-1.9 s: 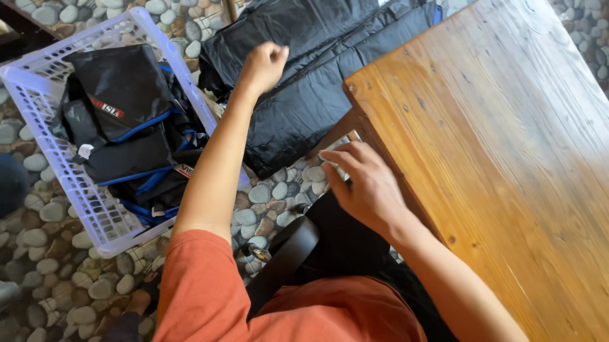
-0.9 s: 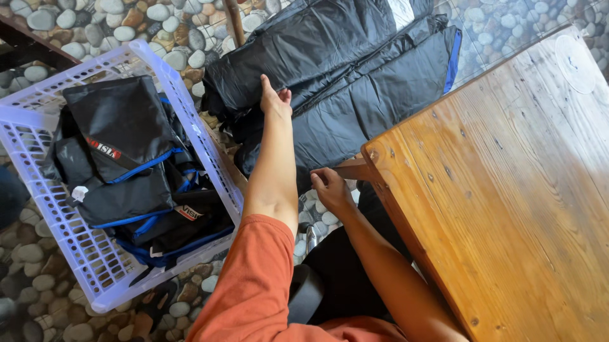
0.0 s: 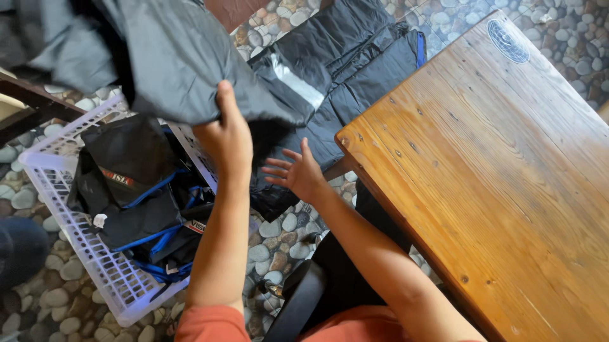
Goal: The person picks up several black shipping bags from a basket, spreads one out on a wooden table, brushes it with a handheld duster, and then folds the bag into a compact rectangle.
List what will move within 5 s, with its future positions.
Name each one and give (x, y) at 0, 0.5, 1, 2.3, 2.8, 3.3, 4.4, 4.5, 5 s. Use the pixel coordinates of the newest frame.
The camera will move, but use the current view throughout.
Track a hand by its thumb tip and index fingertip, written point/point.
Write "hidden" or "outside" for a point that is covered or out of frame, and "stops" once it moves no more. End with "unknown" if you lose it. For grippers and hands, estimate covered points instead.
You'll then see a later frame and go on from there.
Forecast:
black plastic bag with silver stripe: (186, 66) (137, 136) (255, 88) outside stops
left hand: (223, 91)/(211, 87) (129, 191)/(92, 185) (95, 195)/(79, 168) (554, 166)/(553, 122) (537, 143)/(525, 121) (557, 121)/(530, 116) (537, 132)/(538, 106) (552, 129)/(543, 108) (578, 128)/(558, 103)
right hand: (306, 143)/(284, 155) (303, 125)/(298, 125) (375, 71)/(385, 68) outside unknown

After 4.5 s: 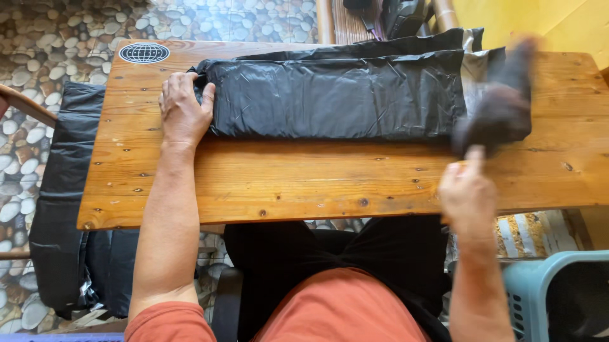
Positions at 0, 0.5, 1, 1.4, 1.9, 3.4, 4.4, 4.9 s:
black plastic bag with silver stripe: (357, 95) (357, 95) (357, 95) (357, 95) (357, 95) (364, 97) (366, 103) (375, 117)
feather duster with orange handle: (497, 112) (260, 138) (486, 103) (362, 99) (381, 92) (545, 35) stops
left hand: (211, 87)/(197, 80) (206, 79)/(193, 73) (219, 91)/(192, 78) (213, 89)/(192, 75) (216, 94)/(195, 78) (244, 93)/(226, 69) (247, 89)/(247, 63) (252, 90)/(250, 79)
right hand: (447, 173)/(456, 160) (319, 203)/(304, 174) (444, 169)/(458, 147) (367, 169)/(366, 142) (407, 155)/(407, 133) (434, 90)/(432, 56) (451, 90)/(449, 61) (455, 106)/(451, 86)

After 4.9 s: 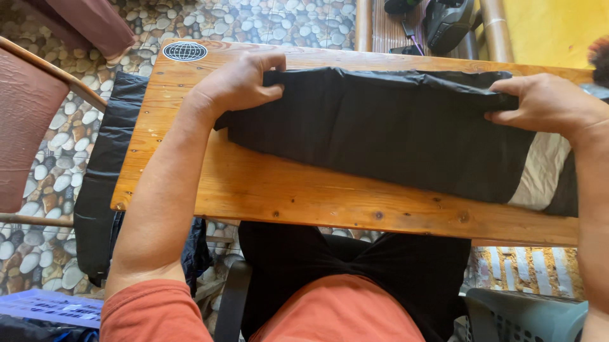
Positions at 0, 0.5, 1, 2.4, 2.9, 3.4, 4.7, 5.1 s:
black plastic bag with silver stripe: (400, 131) (400, 134) (392, 149) (397, 141) (402, 138) stops
feather duster with orange handle: (600, 65) (600, 65) (600, 65) (600, 65) (600, 65) (565, 101) (390, 133) (351, 137)
left hand: (278, 94)/(277, 83) (259, 162)/(264, 143) (274, 187)/(279, 149) (289, 113)/(277, 85) (288, 110)/(275, 83) (273, 101)/(260, 84) (239, 82)/(238, 64) (248, 83)/(244, 66)
right hand: (492, 124)/(490, 102) (529, 176)/(519, 140) (513, 203)/(485, 182) (498, 121)/(511, 109) unknown

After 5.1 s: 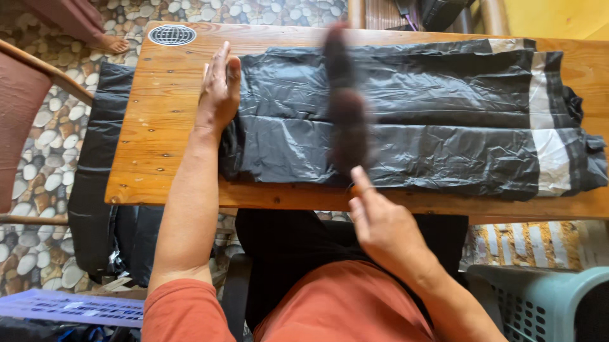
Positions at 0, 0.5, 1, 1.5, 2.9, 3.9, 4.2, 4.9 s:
black plastic bag with silver stripe: (402, 118) (402, 118) (402, 118) (402, 118) (386, 119) (400, 56) (404, 41) (398, 116)
feather duster with orange handle: (347, 116) (560, 118) (563, 117) (351, 116) hidden outside stops
left hand: (235, 66)/(231, 48) (262, 90)/(246, 73) (263, 91)/(247, 72) (251, 80)/(244, 68) (296, 83)/(278, 58) unknown
right hand: (353, 210)/(355, 174) (513, 183)/(531, 164) (537, 180)/(547, 164) (406, 191)/(405, 161) (480, 77)/(478, 29) unknown

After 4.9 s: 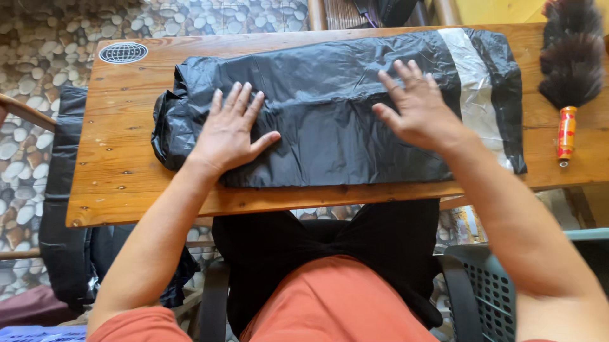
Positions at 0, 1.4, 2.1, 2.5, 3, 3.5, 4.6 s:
feather duster with orange handle: (571, 74) (571, 74) (571, 74) (571, 74) (571, 74) (569, 75) (436, 91)
left hand: (279, 138)/(263, 97) (218, 59)/(191, 71) (197, 52)/(185, 43) (264, 92)/(242, 69) (256, 91)/(227, 67) (224, 75)/(207, 66) (209, 78)/(206, 81)
right hand: (378, 117)/(380, 84) (230, 211)/(215, 178) (232, 206)/(216, 173) (320, 101)/(328, 75) (412, 81)/(431, 61) (556, 129)/(580, 134) (421, 159)/(443, 138)

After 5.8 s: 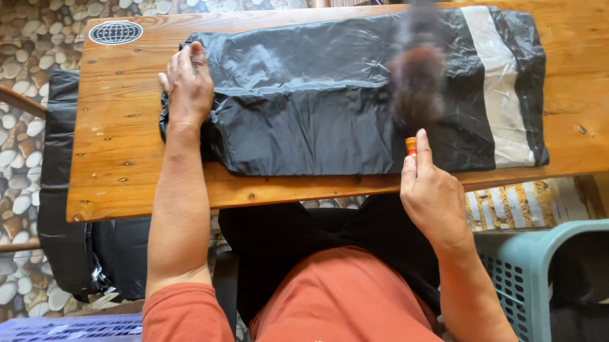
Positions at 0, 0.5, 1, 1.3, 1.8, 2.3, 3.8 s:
black plastic bag with silver stripe: (360, 93) (360, 93) (360, 93) (360, 93) (360, 93) (360, 93) (374, 101)
feather duster with orange handle: (418, 81) (297, 112) (511, 91) (355, 97) (590, 61) (608, 50) hidden
left hand: (201, 55)/(194, 53) (191, 50)/(184, 46) (228, 73)/(186, 56) (228, 72)/(186, 57) (228, 72)/(186, 56) (228, 75)/(188, 59) (225, 77)/(217, 87)
right hand: (402, 174)/(410, 156) (330, 207)/(327, 169) (501, 161)/(514, 144) (394, 182)/(396, 148) (551, 116)/(564, 106) (592, 107)/outside (502, 53)/(504, 54)

